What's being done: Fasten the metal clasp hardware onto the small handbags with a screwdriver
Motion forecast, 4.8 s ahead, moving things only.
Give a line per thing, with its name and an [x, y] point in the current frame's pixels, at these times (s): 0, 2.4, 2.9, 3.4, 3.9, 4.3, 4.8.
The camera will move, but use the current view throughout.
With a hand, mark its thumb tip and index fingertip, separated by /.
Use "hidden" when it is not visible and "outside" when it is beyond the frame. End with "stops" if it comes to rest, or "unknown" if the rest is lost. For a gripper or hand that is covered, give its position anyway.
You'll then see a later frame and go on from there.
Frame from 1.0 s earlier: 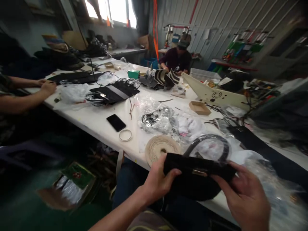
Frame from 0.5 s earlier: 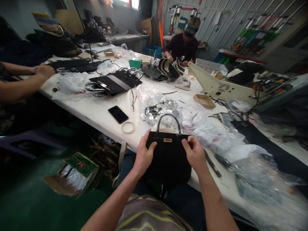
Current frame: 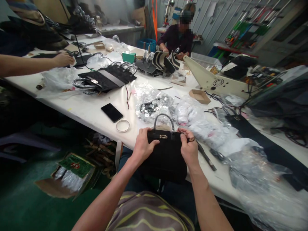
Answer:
gold twist-lock clasp: hidden outside [283, 179] [228, 156] [175, 133] [173, 133] [171, 135]
right hand: [184, 134]/[182, 131] outside [281, 174]/[286, 181] unknown

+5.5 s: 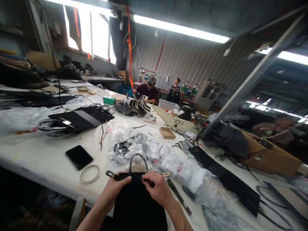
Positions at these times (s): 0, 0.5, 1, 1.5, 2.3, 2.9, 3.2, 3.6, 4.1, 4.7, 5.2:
black handbag panel with handle and tan backing: [138, 203] [139, 212] [138, 212] [136, 214] [137, 216] [140, 209] [138, 211] [136, 213] [141, 213] [140, 219] [140, 219]
gold twist-lock clasp: [142, 180] [145, 182] [141, 183] [140, 184] [139, 183] [140, 184] [138, 185] [138, 182] [140, 186] [138, 189] [140, 190]
left hand: [131, 177]/[129, 174] [133, 181]/[130, 179] [133, 181]/[129, 179] [132, 183]/[128, 182] [132, 183]/[129, 182] [134, 185]/[134, 177] [137, 184]/[133, 178] [138, 184]/[132, 180] [135, 187]/[135, 180] [132, 193]/[133, 185] [132, 193]/[133, 185]
right hand: [145, 183]/[141, 181] [146, 184]/[144, 180] [143, 184]/[141, 184] [141, 185]/[139, 189] [140, 189]/[140, 193] [142, 183]/[148, 171] [141, 183]/[148, 178] [141, 181]/[147, 175] [143, 186]/[139, 187] [142, 191]/[139, 193] [143, 189]/[141, 181]

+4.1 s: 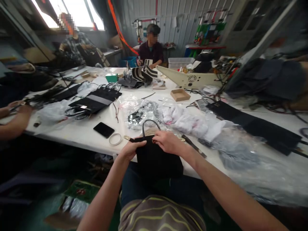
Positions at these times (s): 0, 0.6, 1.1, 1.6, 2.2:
right hand: [157, 141]/[154, 142] [157, 145]/[155, 146] [157, 143]/[154, 138] [156, 142]/[157, 129] [157, 141]/[158, 127]

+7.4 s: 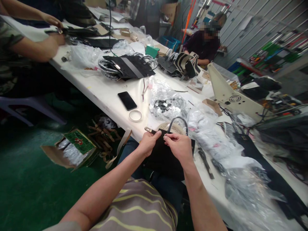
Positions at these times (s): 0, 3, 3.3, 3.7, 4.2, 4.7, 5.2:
black handbag panel with handle and tan backing: [165, 156] hidden hidden hidden [175, 158] stops
small gold strap fitting: hidden hidden [307, 209] [252, 178] [195, 161] [196, 151] [195, 151]
right hand: [165, 136]/[165, 136] [273, 194]/[278, 200] [300, 206]/[305, 211] [260, 188]/[247, 173] [198, 165]/[194, 162] [197, 154]/[193, 148] [196, 152]/[194, 149]

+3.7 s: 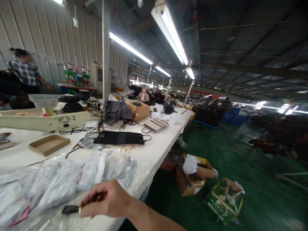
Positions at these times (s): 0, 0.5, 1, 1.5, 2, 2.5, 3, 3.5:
small gold strap fitting: [80, 210] outside outside outside outside outside outside outside
right hand: [79, 221]/[83, 201] outside outside outside outside outside/[74, 214] outside outside

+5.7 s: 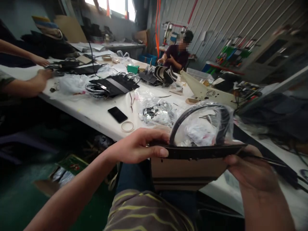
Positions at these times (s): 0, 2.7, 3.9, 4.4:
black handbag panel with handle and tan backing: [192, 167] hidden [167, 153] [162, 135]

